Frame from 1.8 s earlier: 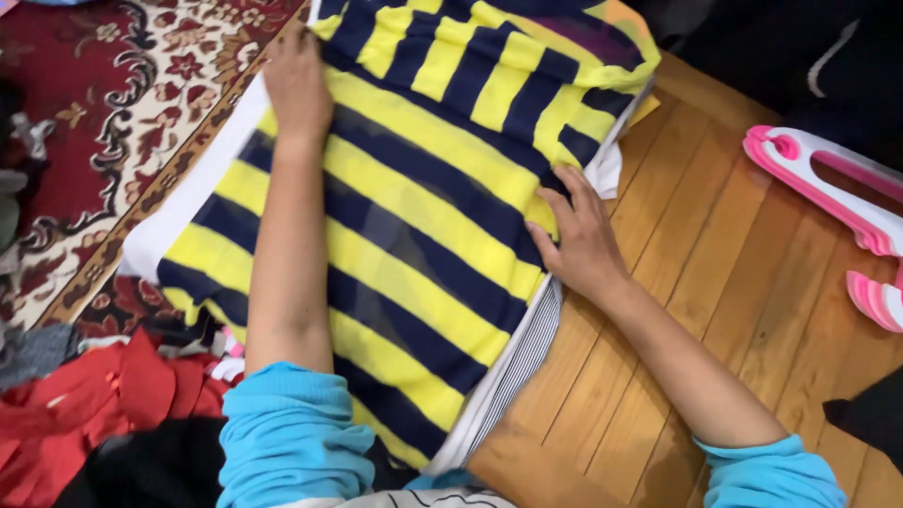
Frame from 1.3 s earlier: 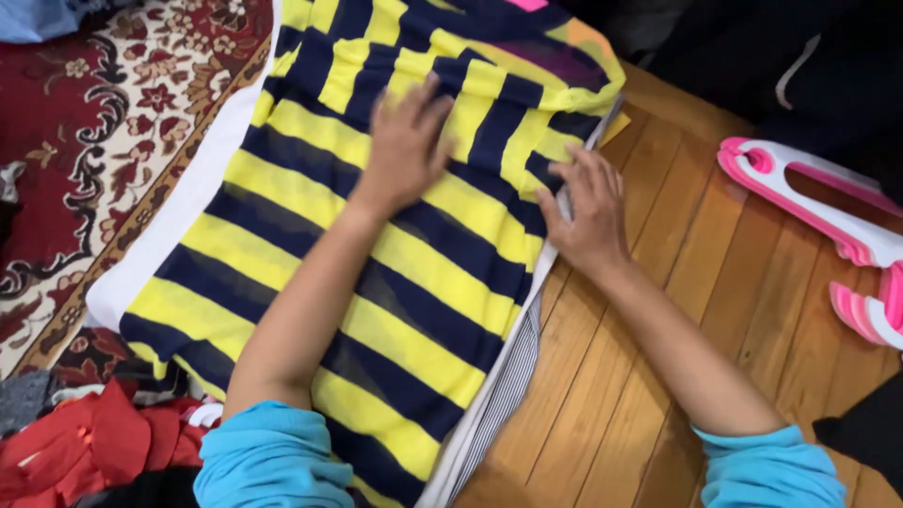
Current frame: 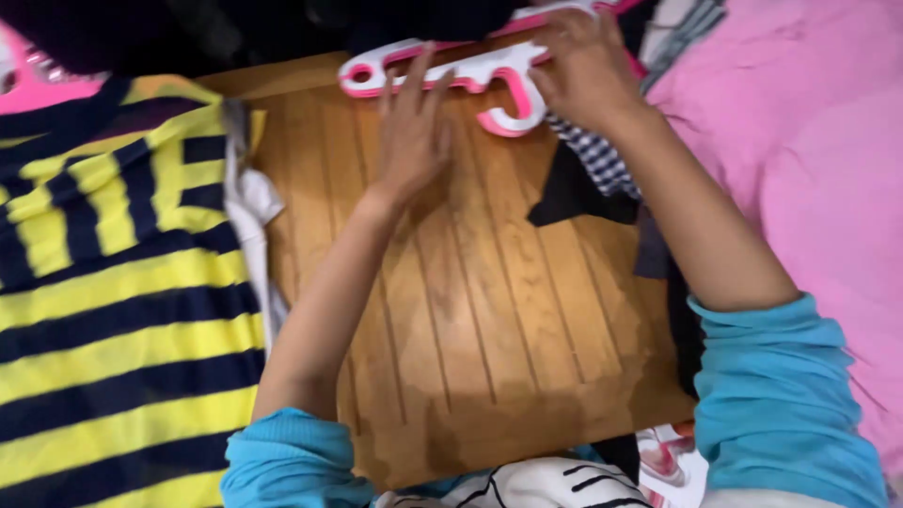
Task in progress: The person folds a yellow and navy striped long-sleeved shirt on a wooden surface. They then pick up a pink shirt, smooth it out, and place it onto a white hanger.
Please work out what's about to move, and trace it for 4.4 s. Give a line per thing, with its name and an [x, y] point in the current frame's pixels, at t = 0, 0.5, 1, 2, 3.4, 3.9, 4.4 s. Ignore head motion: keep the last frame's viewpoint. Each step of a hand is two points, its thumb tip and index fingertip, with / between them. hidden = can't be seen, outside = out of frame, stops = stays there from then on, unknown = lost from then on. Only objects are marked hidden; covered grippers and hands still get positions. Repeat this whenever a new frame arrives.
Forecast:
pink shirt: [804, 169] [804, 169] [804, 169] [804, 100] [817, 123] [830, 104] [830, 110]
left hand: [450, 120]/[456, 70] [829, 201]/outside [857, 206]/[875, 193] [829, 178]/outside [755, 37]/[701, 29] [801, 11]/[804, 9] [753, 33]/[718, 28]
right hand: [532, 77]/[529, 39] [779, 8]/[799, 7] outside outside unknown

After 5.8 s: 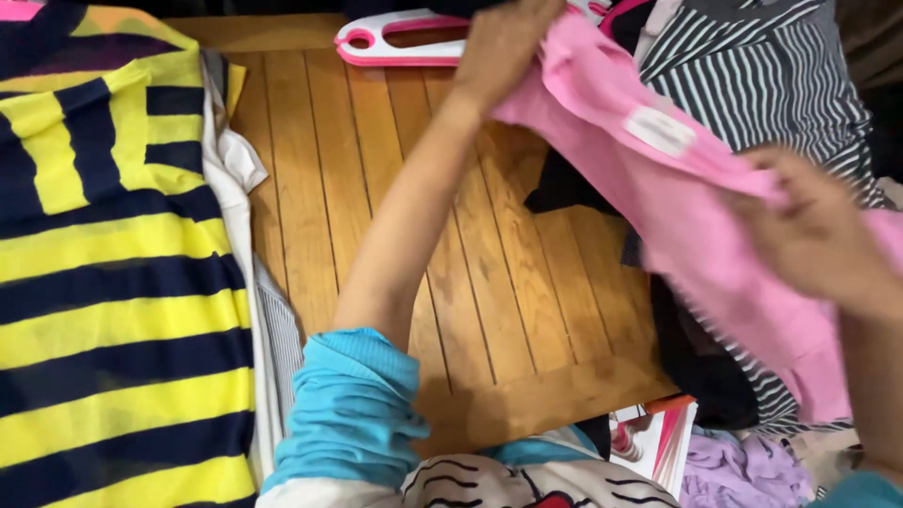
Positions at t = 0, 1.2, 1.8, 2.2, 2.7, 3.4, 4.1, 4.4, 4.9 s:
pink shirt: [698, 212] [419, 263] [479, 239] [437, 220] [421, 227] [422, 223] [436, 219] [433, 215] [447, 208]
left hand: [554, 33]/[561, 28] [329, 175]/[311, 136] [345, 234]/[306, 259] [222, 155]/[221, 142] [305, 229]/[267, 225] [276, 167]/[312, 170] [306, 234]/[299, 226] [306, 209]/[291, 217] [325, 211]/[312, 210]
right hand: [732, 191]/[717, 176] [440, 197]/[443, 165] [536, 169]/[556, 150] [537, 234]/[522, 195] [488, 195]/[486, 184] [518, 156]/[508, 161] [513, 203]/[503, 184] [504, 206]/[498, 189] [537, 167]/[535, 152]

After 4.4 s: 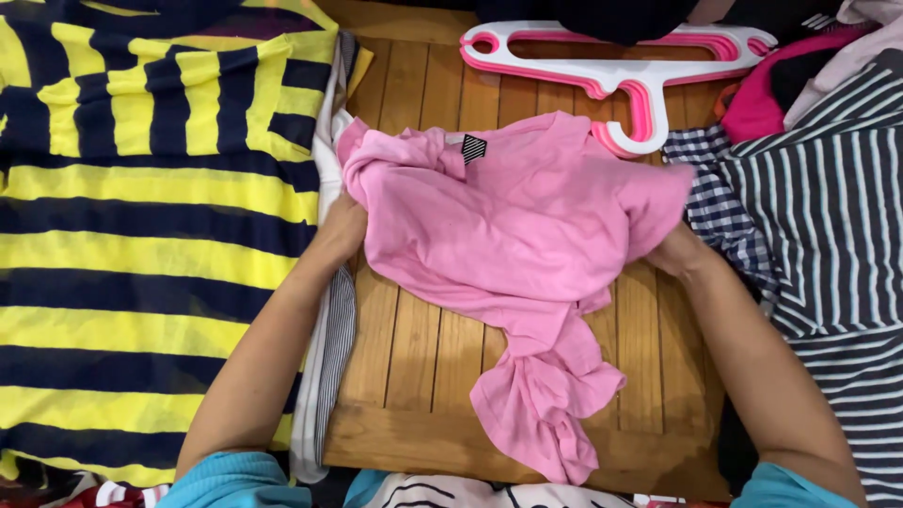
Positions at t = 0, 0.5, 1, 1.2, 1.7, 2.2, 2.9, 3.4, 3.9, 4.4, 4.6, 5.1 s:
pink shirt: [508, 233] [522, 232] [517, 242] [491, 264] [492, 267] [525, 255] [549, 255] [568, 246] [554, 209] [517, 207] [523, 206] [508, 183]
left hand: [390, 197]/[375, 201] [404, 206]/[394, 201] [385, 209]/[386, 193] [362, 246]/[372, 211] [389, 225]/[359, 200] [316, 112]/[322, 119] [417, 245]/[413, 218] [371, 200]/[390, 176] [267, 112]/[263, 108] [420, 210]/[370, 258] [433, 209]/[412, 219] [377, 154]/[387, 146]
right hand: [585, 242]/[583, 222] [632, 212]/[634, 195] [666, 198]/[673, 176] [617, 289]/[601, 218] [575, 235]/[577, 227] [715, 149]/[725, 151] [812, 139]/[835, 140] unknown

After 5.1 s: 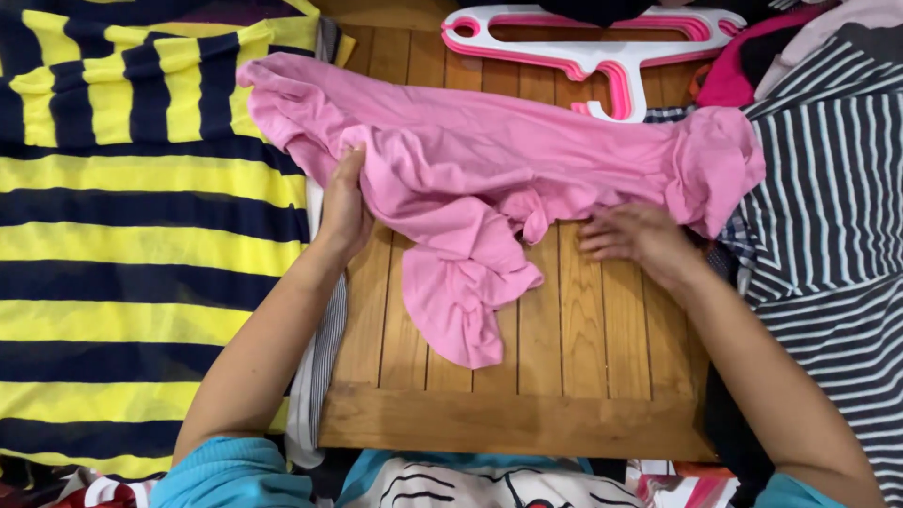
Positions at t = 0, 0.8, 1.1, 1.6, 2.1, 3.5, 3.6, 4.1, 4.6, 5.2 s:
pink shirt: [494, 169] [518, 193] [504, 170] [513, 168] [531, 182] [523, 201] [515, 208] [532, 233] [527, 237] [532, 243]
left hand: [362, 144]/[373, 137] [378, 189]/[380, 164] [338, 118]/[295, 71] [460, 244]/[469, 218] [367, 190]/[401, 187] [508, 252]/[518, 243] [513, 264]/[524, 255] [446, 243]/[476, 201] [390, 213]/[420, 157] [486, 272]/[490, 240]
right hand: [606, 211]/[599, 217] [649, 164]/[659, 155] [685, 152]/[712, 118] [610, 216]/[643, 224] [693, 178]/[711, 151] [516, 281]/[529, 227] [544, 250]/[550, 223] [595, 247]/[586, 216] [635, 238]/[629, 200] [604, 216]/[596, 196]

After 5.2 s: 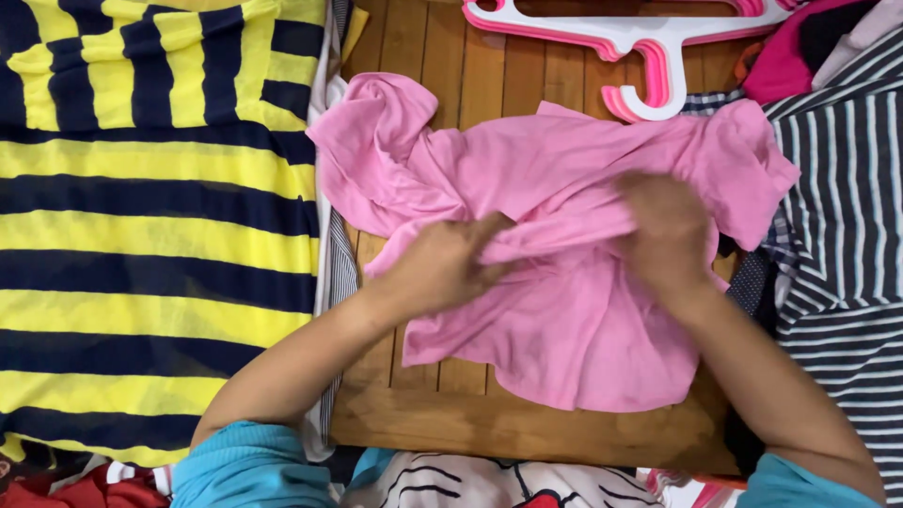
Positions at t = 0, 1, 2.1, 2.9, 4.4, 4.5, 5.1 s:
pink shirt: [550, 240] [540, 229] [541, 241] [542, 252] [533, 236] stops
white plastic hanger: [635, 28] [635, 28] [635, 28] [635, 28] [635, 28] [635, 28] [635, 51]
left hand: [500, 270]/[505, 236] [392, 137]/[397, 120] [461, 180]/[485, 155] [508, 266]/[522, 246] [417, 186]/[426, 136] stops
right hand: [630, 211]/[622, 189] [658, 168]/[626, 137] [586, 214]/[571, 174] [559, 258]/[548, 213] [603, 178]/[602, 142] [639, 137]/[641, 110] [651, 137]/[674, 125]

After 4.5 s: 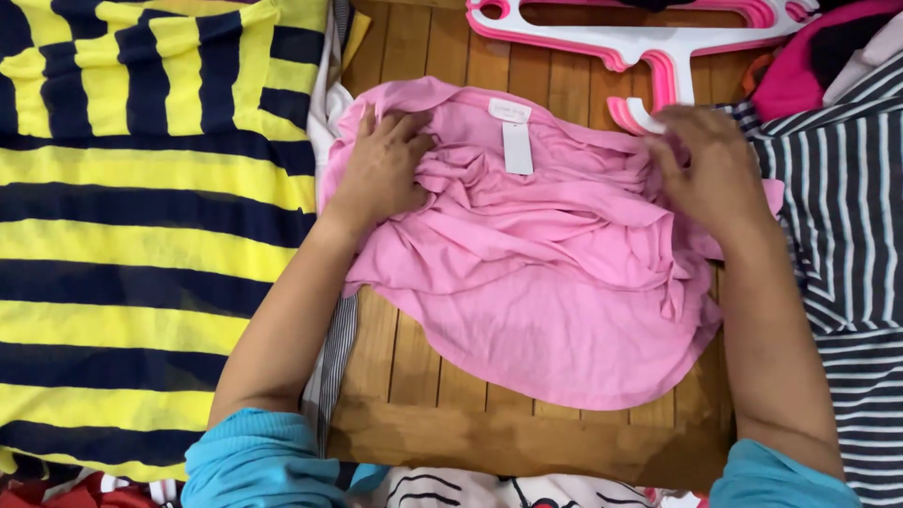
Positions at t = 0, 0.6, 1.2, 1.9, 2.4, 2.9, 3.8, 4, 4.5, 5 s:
pink shirt: [533, 240] [532, 243] [521, 250] [520, 225] [532, 221] [533, 226] [531, 234] [533, 232] [525, 229] [528, 222]
white plastic hanger: [643, 40] [645, 59] [552, 160] [584, 252] [508, 295] [543, 262] [589, 193] [612, 190] [622, 182] [651, 177]
left hand: [419, 189]/[432, 139] [420, 191]/[434, 142] [420, 186]/[429, 139] [434, 161]/[439, 132] [463, 201]/[477, 162] [467, 249]/[514, 206] [372, 135]/[383, 132] [368, 151]/[395, 133] [350, 133]/[368, 117] [388, 144]/[415, 102]
right hand: [648, 148]/[650, 120] [659, 146]/[682, 135] [579, 239]/[573, 168] [597, 269]/[591, 208] [523, 303]/[511, 260] [549, 265]/[559, 230] [616, 206]/[613, 131] [644, 203]/[638, 122] [664, 198]/[656, 119] [688, 193]/[680, 113]

